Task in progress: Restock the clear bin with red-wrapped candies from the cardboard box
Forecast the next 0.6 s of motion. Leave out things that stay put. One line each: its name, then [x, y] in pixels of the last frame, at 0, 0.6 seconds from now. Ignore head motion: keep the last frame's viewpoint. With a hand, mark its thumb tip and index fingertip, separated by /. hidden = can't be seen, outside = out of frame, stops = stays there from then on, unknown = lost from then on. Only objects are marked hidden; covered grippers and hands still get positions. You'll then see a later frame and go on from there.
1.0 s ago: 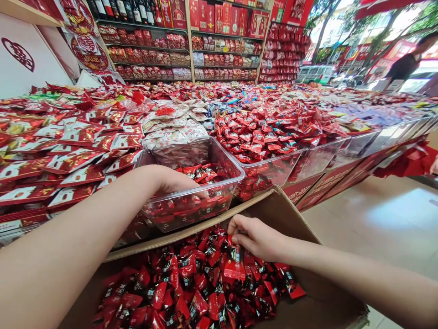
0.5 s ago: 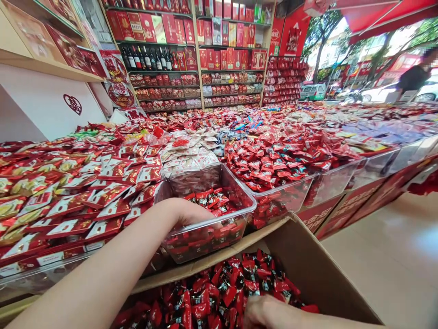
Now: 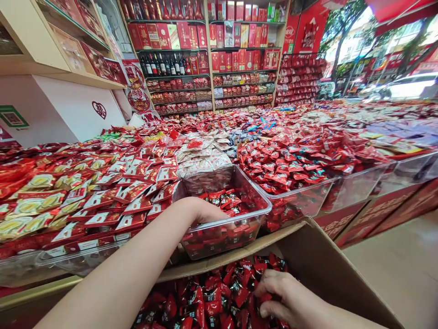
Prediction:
bunch of red-wrapped candies: [263, 297] [263, 274]
right hand: [264, 316]/[256, 305] [259, 272]/[270, 280]

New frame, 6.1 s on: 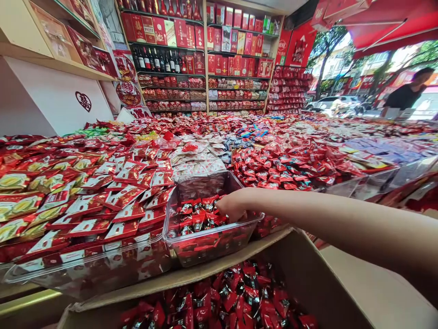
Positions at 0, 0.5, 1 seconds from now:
right hand: [235, 223]/[235, 223] [237, 239]/[231, 234] [235, 238]/[225, 234]

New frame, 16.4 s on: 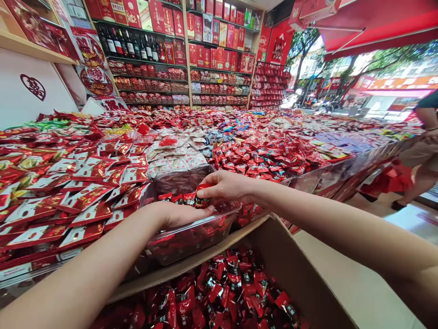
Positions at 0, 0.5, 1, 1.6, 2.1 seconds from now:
right hand: [198, 196]/[201, 196] [198, 182]/[203, 186] [196, 187]/[198, 187] [206, 199]/[202, 200] [198, 202]/[196, 203]

